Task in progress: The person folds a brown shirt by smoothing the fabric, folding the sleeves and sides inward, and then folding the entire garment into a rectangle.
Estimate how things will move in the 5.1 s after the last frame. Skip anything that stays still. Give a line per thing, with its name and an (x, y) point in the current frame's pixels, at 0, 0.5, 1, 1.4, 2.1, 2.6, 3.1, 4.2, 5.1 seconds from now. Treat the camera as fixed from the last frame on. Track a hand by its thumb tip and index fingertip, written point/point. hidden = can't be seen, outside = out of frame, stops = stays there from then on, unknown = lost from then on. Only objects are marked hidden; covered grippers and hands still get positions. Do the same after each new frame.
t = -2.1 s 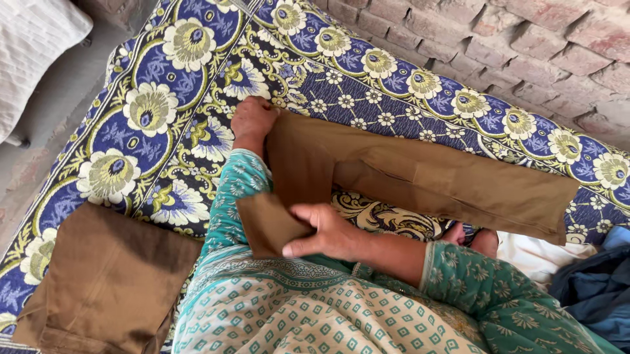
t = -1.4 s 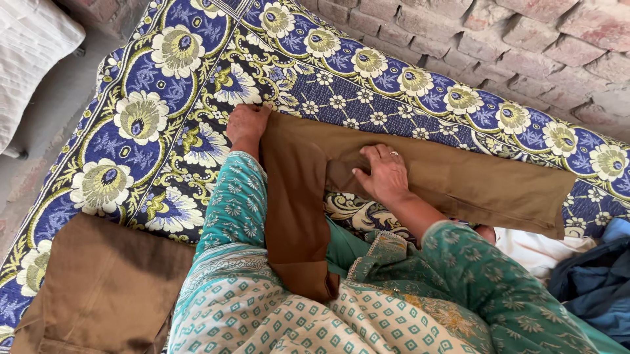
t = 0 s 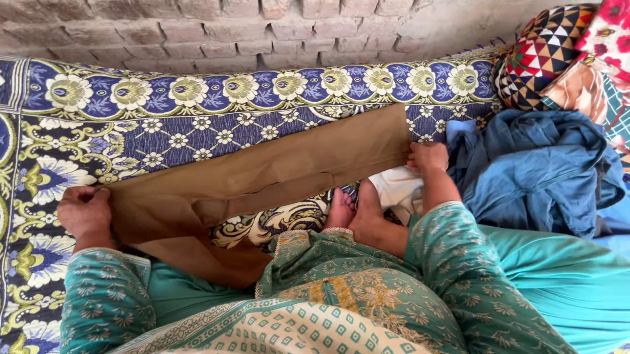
brown shirt: (261, 175) (260, 175) (261, 174) (265, 170) (266, 173) (264, 147) (263, 144) (262, 147) (269, 141)
left hand: (107, 191)/(94, 192) (108, 194)/(96, 195) (107, 194)/(95, 196) (110, 196)/(98, 197) (103, 201)/(97, 195) (103, 166)/(91, 162) (97, 161)/(106, 151) (133, 165)/(123, 159) (124, 154)/(99, 143)
right hand: (414, 144)/(410, 148) (410, 140)/(411, 151) (409, 136)/(412, 145) (411, 137)/(419, 133) (393, 103)/(397, 97) (393, 90)/(407, 75) (252, 232)/(243, 210) (315, 122)/(325, 107) (299, 130)/(305, 116)

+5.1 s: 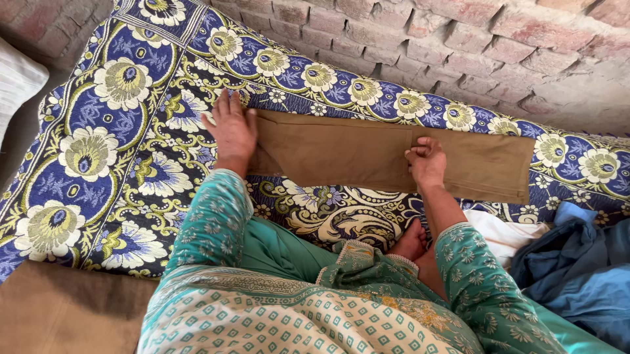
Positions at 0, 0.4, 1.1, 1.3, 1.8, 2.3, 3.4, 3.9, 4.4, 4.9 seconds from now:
brown shirt: (384, 154) (382, 159) (373, 158) (382, 163) (410, 164) (427, 154) (419, 165) (374, 161) (374, 162) (366, 154)
left hand: (254, 112)/(240, 94) (270, 128)/(273, 115) (210, 136)/(204, 144) (249, 155)/(227, 156) (355, 139)/(349, 132) (367, 177)/(342, 144) (276, 125)/(291, 104) (235, 149)/(227, 140) (248, 139)/(232, 128) (319, 171)/(324, 164)
right hand: (407, 154)/(419, 143) (420, 147)/(429, 137) (377, 164)/(399, 139) (307, 184)/(318, 142) (370, 130)/(350, 123) (471, 166)/(425, 149) (366, 121)/(329, 120) (304, 231)/(298, 222) (427, 195)/(429, 188) (472, 196)/(480, 173)

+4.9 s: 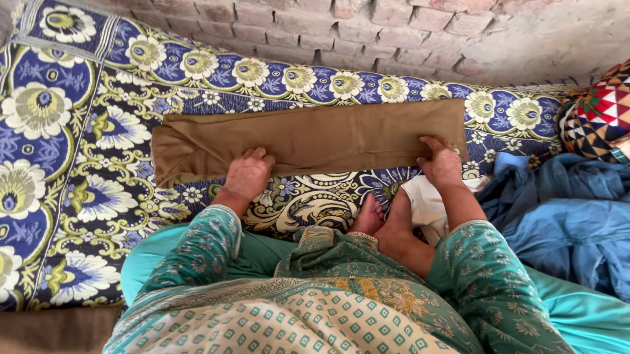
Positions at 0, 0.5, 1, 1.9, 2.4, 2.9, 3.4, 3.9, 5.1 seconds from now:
brown shirt: (313, 140) (318, 139) (313, 142) (311, 134) (309, 127) (299, 137) (314, 143) (323, 149) (318, 130)
left hand: (269, 165)/(272, 157) (180, 60)/(181, 53) (248, 153)/(246, 153) (295, 181)/(293, 173) (273, 161)/(271, 158) (7, 190)/outside (210, 201)/(216, 189) (141, 233)/(141, 218) (169, 195)/(167, 182)
right hand: (419, 161)/(423, 138) (406, 165)/(409, 144) (428, 60)/(427, 60) (362, 145)/(373, 132) (286, 174)/(282, 161) (396, 131)/(394, 114) (422, 184)/(421, 171) (466, 214)/(462, 209) (443, 159)/(463, 170)

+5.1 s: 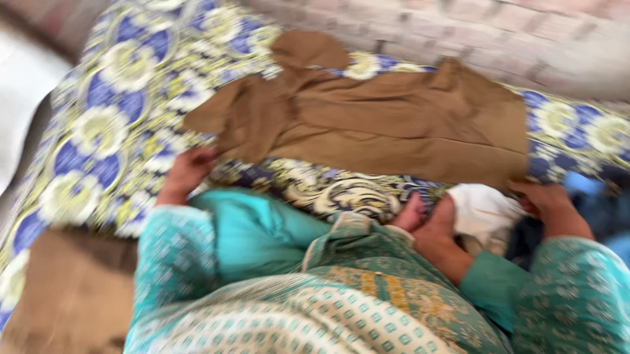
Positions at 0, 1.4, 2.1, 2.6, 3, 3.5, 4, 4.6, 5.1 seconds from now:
brown shirt: (369, 123) (363, 125) (366, 125) (359, 125) (358, 116) (370, 115) (365, 123) (364, 121) (359, 120)
left hand: (213, 164)/(214, 151) (215, 161)/(216, 152) (233, 152)/(222, 148) (224, 152)/(215, 152) (211, 140)/(207, 141) (220, 144)/(216, 141) (213, 156)/(213, 152) (216, 163)/(216, 152) (214, 146)/(207, 138)
right hand: (502, 177)/(524, 192) (521, 171)/(533, 162) (517, 175)/(530, 165) (523, 166)/(526, 161) (569, 178)/(560, 180) (522, 192)/(533, 187) (526, 179)/(538, 179) (515, 188)/(532, 178) (535, 167)/(536, 165)

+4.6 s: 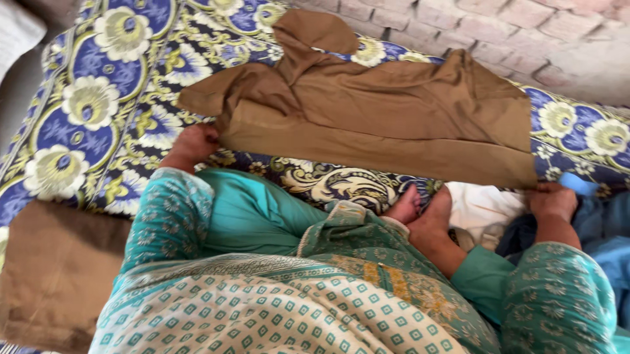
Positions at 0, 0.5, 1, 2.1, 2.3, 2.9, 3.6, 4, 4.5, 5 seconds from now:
brown shirt: (372, 113) (366, 112) (358, 114) (366, 113) (367, 113) (363, 111) (355, 107) (343, 109) (367, 120) (366, 119)
left hand: (217, 147)/(217, 136) (216, 130)/(209, 121) (221, 119)/(209, 111) (210, 140)/(205, 133) (208, 144)/(205, 135) (210, 142)/(208, 134) (221, 144)/(218, 137) (222, 142)/(217, 135) (212, 139)/(211, 136) (211, 145)/(208, 140)
right hand: (517, 191)/(534, 182) (538, 171)/(540, 168) (508, 165)/(513, 158) (522, 173)/(524, 177) (532, 167)/(540, 171) (386, 127)/(393, 116) (210, 94)/(188, 70) outside (411, 162)/(417, 157) (414, 149)/(420, 146)

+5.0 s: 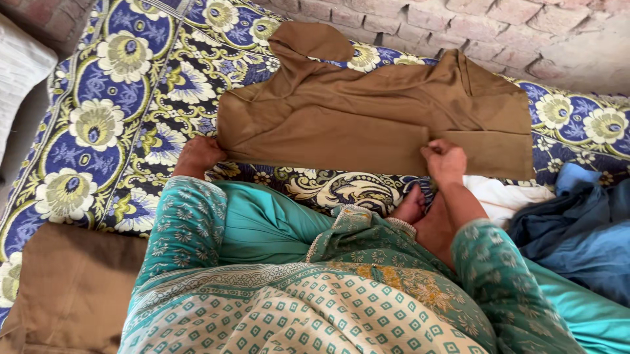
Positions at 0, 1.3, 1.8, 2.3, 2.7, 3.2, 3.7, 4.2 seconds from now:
brown shirt: (374, 120) (373, 113) (373, 113) (363, 116) (375, 112) (371, 110) (351, 131) (356, 138)
left hand: (223, 156)/(220, 151) (318, 148)/(321, 127) (342, 169)/(338, 134) (234, 139)/(194, 136) (246, 136)/(232, 136) (243, 133)/(235, 124) (202, 143)/(192, 132) (243, 147)/(213, 119)
right hand: (424, 146)/(430, 143) (350, 176)/(358, 147) (432, 162)/(452, 128) (505, 158)/(535, 156) (514, 151)/(527, 147) (517, 149)/(541, 146) (509, 181)/(527, 172) (504, 156)/(531, 140)

